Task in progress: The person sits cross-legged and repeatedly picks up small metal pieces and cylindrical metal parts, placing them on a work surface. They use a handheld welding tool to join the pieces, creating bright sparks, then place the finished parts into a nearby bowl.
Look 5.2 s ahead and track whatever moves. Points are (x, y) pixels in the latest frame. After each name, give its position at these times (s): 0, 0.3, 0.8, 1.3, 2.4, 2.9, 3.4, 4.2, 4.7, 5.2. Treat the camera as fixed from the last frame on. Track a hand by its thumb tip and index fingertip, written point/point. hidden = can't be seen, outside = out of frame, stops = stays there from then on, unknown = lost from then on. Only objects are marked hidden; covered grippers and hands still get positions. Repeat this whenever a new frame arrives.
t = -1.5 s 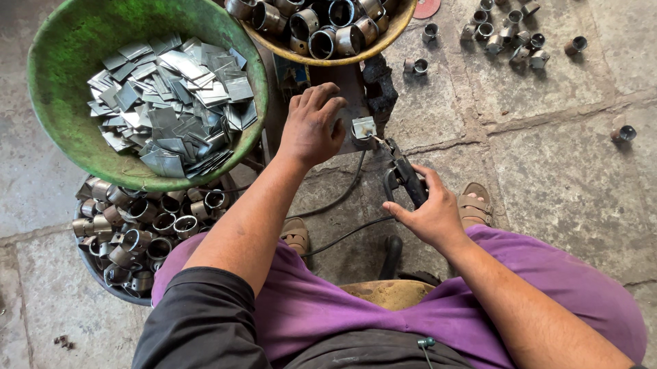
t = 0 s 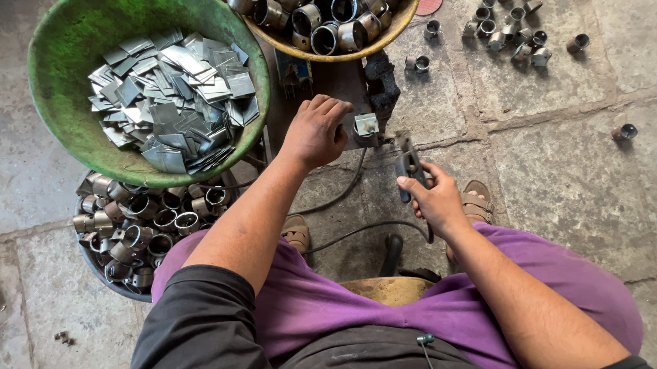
black welding electrode holder: (410, 168) (406, 171) (420, 158) (416, 164) (409, 172) (411, 172) (377, 176) (381, 185) (403, 142) (471, 130)
left hand: (339, 132)/(349, 109) (346, 139)/(354, 112) (358, 141)/(355, 106) (355, 142)/(355, 109) (342, 93)/(326, 65) (342, 92)/(326, 65) (320, 66)/(304, 81) (319, 70)/(305, 80) (311, 78)/(311, 51) (351, 150)/(376, 90)
right hand: (402, 182)/(416, 166) (397, 186)/(410, 168) (403, 180)/(422, 157) (394, 190)/(421, 158) (389, 200)/(413, 162) (392, 199)/(416, 166) (384, 198)/(386, 175) (381, 190)/(383, 169) (405, 166)/(419, 147) (477, 146)/(487, 127)

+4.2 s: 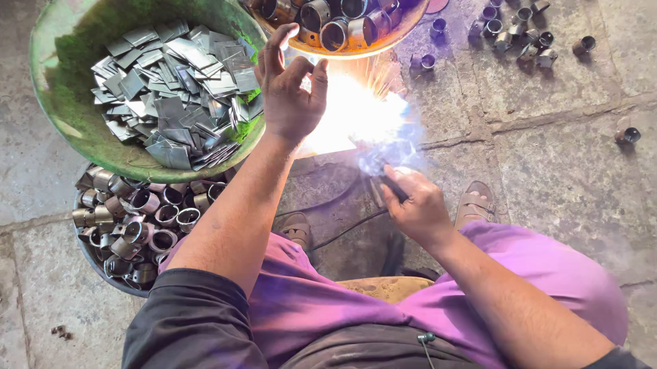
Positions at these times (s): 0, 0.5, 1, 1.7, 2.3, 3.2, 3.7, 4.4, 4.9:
black welding electrode holder: (386, 182) (409, 139) (478, 128) (357, 185) (446, 140) (479, 134) (477, 135) (474, 140) (470, 141)
metal ring with square plate: hidden hidden (368, 125) (364, 128) (478, 116) (633, 191) stops
cylindrical metal ring: hidden hidden hidden hidden hidden hidden hidden (365, 120) (352, 128)
left hand: (324, 65)/(310, 74) (316, 72)/(316, 45) (354, 147)/(381, 86) (260, 19)/outside (217, 32)/(212, 15) (317, 15)/outside outside (351, 133)/(361, 129) (320, 118)/(325, 106)
right hand: (385, 187)/(388, 166) (411, 163)/(425, 144) (484, 144)/(494, 125) (371, 215)/(365, 184) (447, 153)/(439, 158) (493, 140)/(473, 143) (490, 140)/(471, 140) (493, 143)/(471, 145) (486, 142)/(469, 144)

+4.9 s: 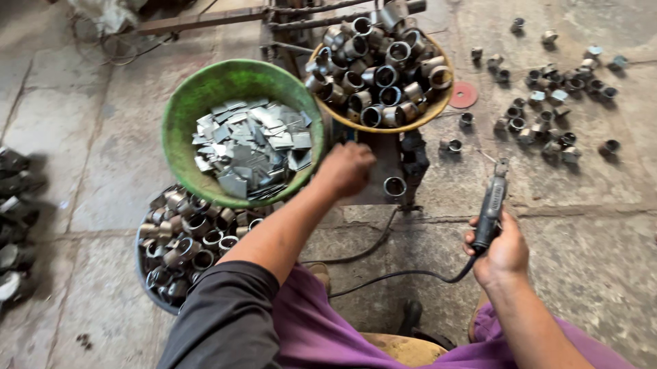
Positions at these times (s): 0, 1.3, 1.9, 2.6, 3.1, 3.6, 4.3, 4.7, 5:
black welding electrode holder: (491, 208) (461, 208) (449, 209) (438, 213) (430, 217) (426, 217) (428, 214) (453, 207) (411, 219)
left hand: (363, 174)/(369, 166) (390, 188)/(383, 172) (388, 195)/(382, 172) (389, 194)/(384, 186) (388, 197)/(385, 186) (387, 198)/(384, 187) (385, 198)/(384, 187) (385, 190)/(387, 174) (358, 150)/(357, 138)
right hand: (504, 211)/(489, 210) (460, 213)/(457, 218) (436, 222)/(446, 211) (416, 238)/(446, 207) (411, 242)/(437, 212) (408, 241)/(434, 211) (411, 238)/(438, 208) (448, 219)/(458, 198) (416, 239)/(419, 214)

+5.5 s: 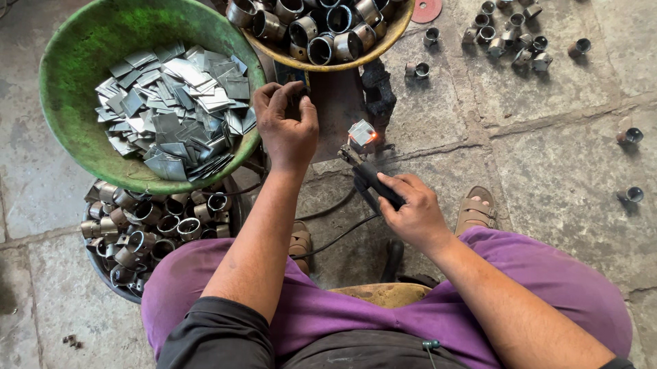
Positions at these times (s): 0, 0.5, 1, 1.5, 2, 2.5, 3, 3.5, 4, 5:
black welding electrode holder: (372, 179) (374, 180) (369, 178) (370, 179) (371, 178) (468, 134) (479, 143) (534, 134) (507, 138) (487, 138)
cylindrical metal ring: (361, 137) (361, 137) (361, 137) (361, 137) (361, 137) (361, 137) (359, 137) (494, 82) (571, 53) (571, 53)
small square metal plate: (362, 132) (362, 132) (362, 132) (362, 132) (362, 132) (362, 132) (360, 134) (495, 82) (575, 49) (575, 49)
left hand: (305, 100)/(300, 87) (307, 101)/(302, 84) (305, 100)/(298, 83) (305, 101)/(301, 87) (307, 101)/(302, 83) (350, 146)/(349, 94) (357, 151)/(370, 102) (416, 56)/(411, 20) outside outside
right hand: (381, 199)/(379, 174) (380, 195)/(379, 171) (378, 195)/(377, 171) (379, 195)/(378, 171) (379, 195)/(379, 171) (475, 150)/(476, 130) (494, 156)/(484, 140) (554, 146)/(530, 132) (527, 142)/(508, 131) (504, 146)/(489, 130)

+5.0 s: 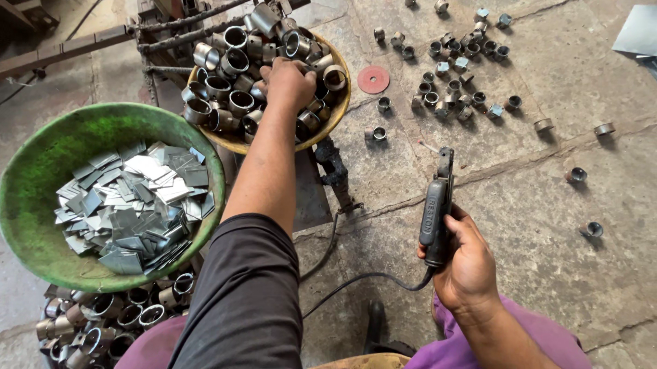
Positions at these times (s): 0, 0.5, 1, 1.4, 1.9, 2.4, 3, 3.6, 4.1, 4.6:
black welding electrode holder: (437, 210) (432, 206) (406, 203) (408, 205) (401, 207) (388, 208) (396, 206) (380, 204) stops
cylindrical metal ring: hidden (311, 172) (305, 208) stops
left hand: (316, 82)/(306, 73) (310, 192)/(308, 186) (302, 230)/(303, 226) (240, 227)/(239, 203) (139, 217)/(128, 208) (156, 242)/(130, 232) (157, 232)/(126, 228) (156, 222)/(140, 229) (151, 244)/(132, 234) (146, 240)/(140, 232)
right hand: (453, 218)/(438, 202) (444, 214)/(432, 199) (413, 211)/(411, 197) (416, 213)/(413, 200) (407, 212)/(404, 200) (394, 216)/(395, 204) (403, 212)/(402, 200) (386, 212)/(387, 200) (378, 208)/(379, 198) (385, 209)/(384, 197)

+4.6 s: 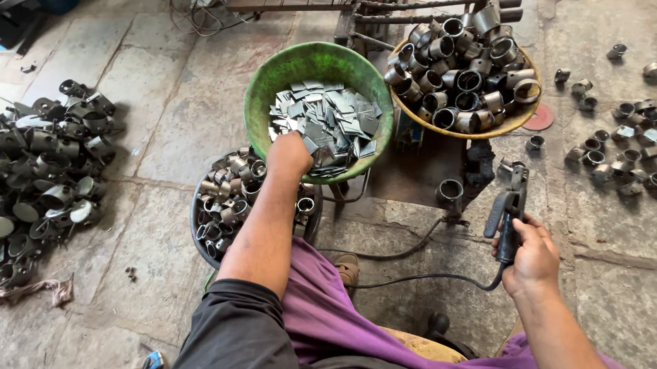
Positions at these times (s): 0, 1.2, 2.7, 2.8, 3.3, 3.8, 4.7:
black welding electrode holder: (511, 213) (513, 225) (501, 226) (501, 226) (493, 222) (481, 230) (476, 228)
left hand: (301, 155)/(297, 147) (449, 196)/(444, 181) (438, 199)/(443, 170) (438, 199)/(443, 171) (437, 199)/(436, 189) stops
right hand: (519, 223)/(519, 214) (519, 232)/(518, 224) (501, 235)/(506, 224) (497, 236)/(505, 222) (492, 240)/(505, 222) (483, 245)/(492, 232) (474, 242)/(484, 229)

